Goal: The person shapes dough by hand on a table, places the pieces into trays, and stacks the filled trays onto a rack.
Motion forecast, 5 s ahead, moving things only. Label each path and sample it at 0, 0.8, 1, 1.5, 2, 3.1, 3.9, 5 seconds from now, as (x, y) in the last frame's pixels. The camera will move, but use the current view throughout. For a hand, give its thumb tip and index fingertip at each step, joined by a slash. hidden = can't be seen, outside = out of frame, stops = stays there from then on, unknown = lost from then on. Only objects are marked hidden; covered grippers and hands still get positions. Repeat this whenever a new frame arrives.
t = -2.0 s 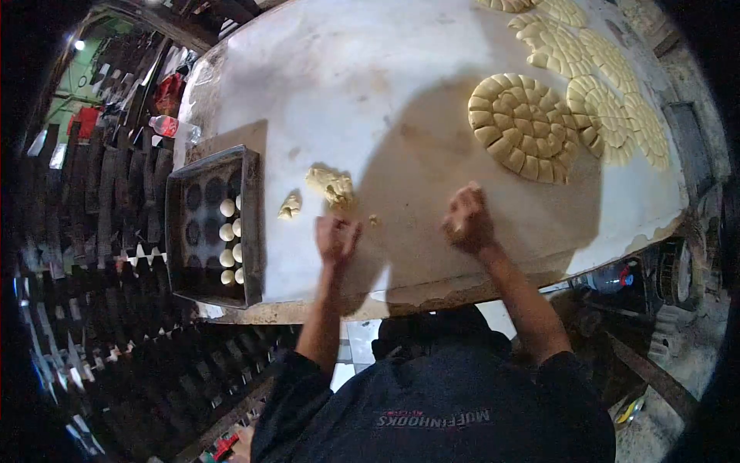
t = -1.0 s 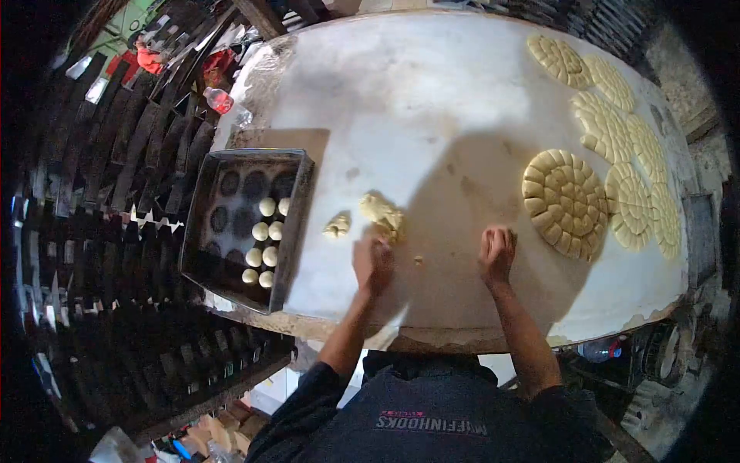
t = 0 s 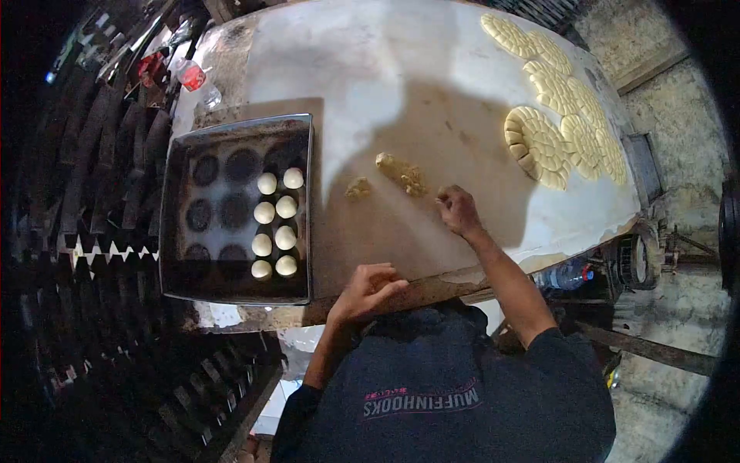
dough ball: (370, 285) (499, 232) (512, 230) (416, 262) (384, 245) (294, 139) stops
dough ball: (447, 204) (499, 230) (511, 228) (522, 237) (518, 203) (292, 157) stops
dough ball: hidden hidden hidden hidden hidden hidden (530, 93) (540, 208)
dough ball: hidden hidden hidden hidden hidden hidden (535, 101) (551, 216)
left hand: (403, 284)/(397, 289) (508, 231)/(504, 219) (520, 229)/(518, 223) (422, 254)/(413, 230) (398, 237)/(393, 230) (291, 151)/(257, 125) (539, 96)/(526, 90) (547, 213)/(537, 199)
right hand: (439, 196)/(445, 192) (514, 219)/(513, 220) (525, 215)/(529, 216) (527, 234)/(529, 227) (517, 194)/(518, 192) (324, 147)/(323, 133) (590, 207)/(591, 209) (550, 215)/(545, 208)

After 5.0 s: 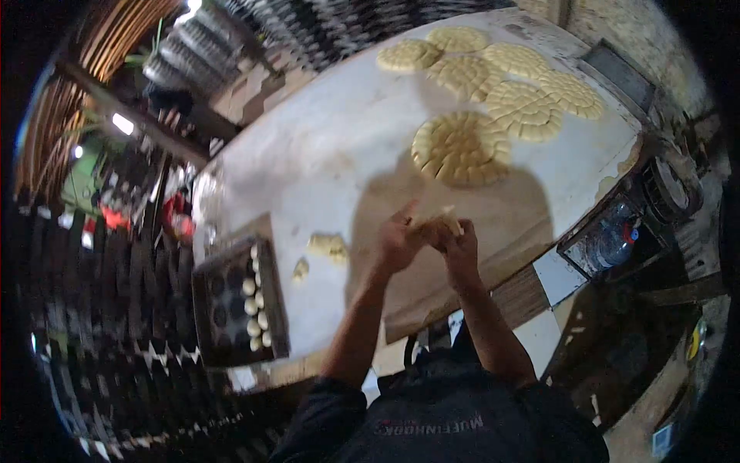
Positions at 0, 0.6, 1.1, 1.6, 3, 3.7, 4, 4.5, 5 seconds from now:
dough ball: (423, 226) (320, 314) (329, 314) (313, 297) (346, 249) (396, 228) (370, 264) (383, 269) (368, 283)
dough ball: (449, 225) (479, 250) (464, 234) (445, 212) (363, 237) (428, 220) (435, 224) (434, 250) (433, 247)
left hand: (430, 227)/(422, 217) (338, 304)/(327, 299) (347, 302)/(341, 301) (324, 289)/(318, 285) (346, 242)/(350, 236) (404, 211)/(402, 209) (385, 255)/(386, 255) (393, 262)/(384, 258) (369, 274)/(363, 273)
right hand: (442, 225)/(444, 219) (453, 252)/(463, 239) (450, 233)/(449, 228) (429, 214)/(428, 209) (342, 236)/(351, 235) (408, 209)/(411, 208) (418, 219)/(425, 217) (420, 256)/(422, 244) (418, 235)/(419, 227)

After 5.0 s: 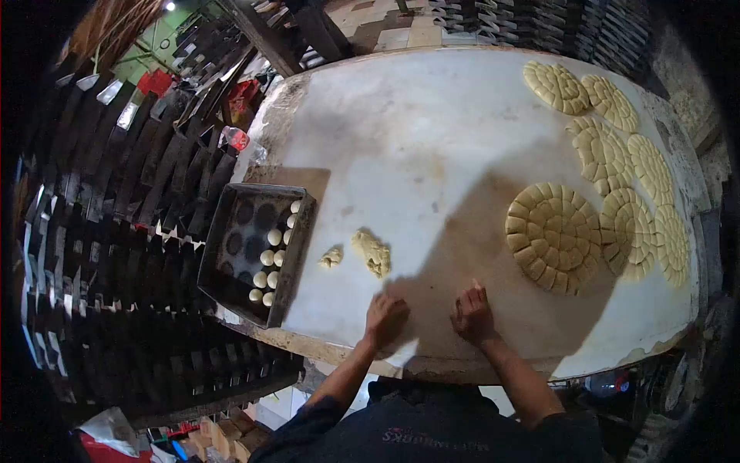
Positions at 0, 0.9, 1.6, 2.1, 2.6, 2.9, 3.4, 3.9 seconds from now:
dough ball: (390, 313) (267, 218) (277, 221) stops
dough ball: (468, 311) (362, 241) (282, 205) stops
dough ball: hidden hidden hidden (581, 124) (573, 122) (530, 135) (490, 277) (344, 311)
dough ball: hidden hidden hidden (589, 124) (581, 129) (543, 137) (511, 295) (447, 345)
left hand: (396, 307)/(392, 303) (267, 219)/(258, 207) (421, 190)/(420, 164) (578, 126)/(574, 121) (586, 125)/(581, 126) (534, 127)/(528, 129) (501, 277)/(500, 257) (331, 308)/(328, 300)
right hand: (462, 301)/(469, 294) (331, 245)/(338, 227) (520, 280)/(525, 282) (614, 311)/(613, 316) (608, 311)/(608, 317) (612, 296)/(613, 302) (533, 309)/(537, 295) (453, 343)/(463, 339)

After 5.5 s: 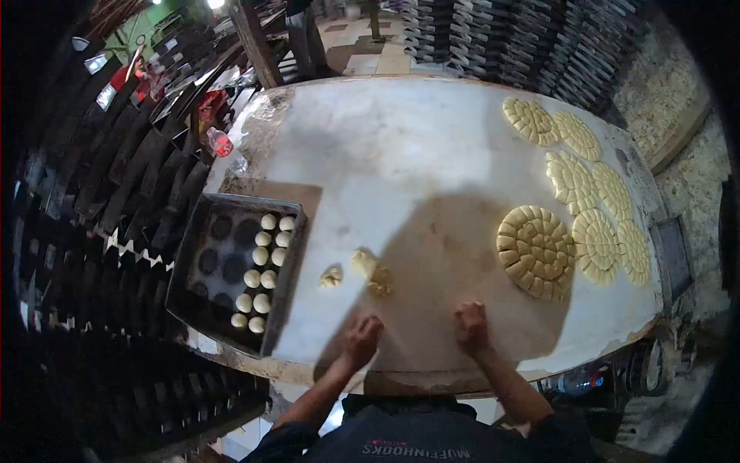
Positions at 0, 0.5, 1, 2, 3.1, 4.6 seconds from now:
dough ball: (365, 333) (319, 324) (395, 344) (347, 356) (214, 319) hidden
dough ball: (468, 321) (346, 321) (432, 334) (482, 329) (223, 300) hidden
left hand: (376, 332)/(380, 326) (334, 326)/(334, 308) (401, 343)/(399, 337) (362, 349)/(362, 343) (223, 328)/(209, 302) (559, 194)/(553, 200)
right hand: (459, 316)/(461, 311) (330, 313)/(340, 313) (416, 319)/(430, 320) (474, 327)/(476, 320) (233, 313)/(225, 301) (591, 304)/(593, 304)

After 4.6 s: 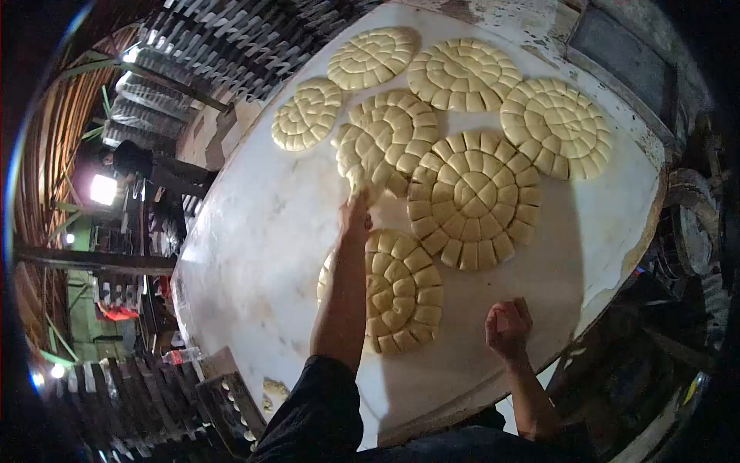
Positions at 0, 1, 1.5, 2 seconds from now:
dough piece: (360, 192) (339, 200) (286, 418) (308, 447)
dough piece: hidden (461, 356) (437, 372) (393, 431)
left hand: (364, 189)/(366, 201) (345, 201)/(341, 202) (289, 425)/(279, 410) (316, 444)/(305, 439)
right hand: (492, 314)/(497, 311) (457, 363)/(459, 354) (435, 373)/(436, 364) (382, 433)/(383, 424)

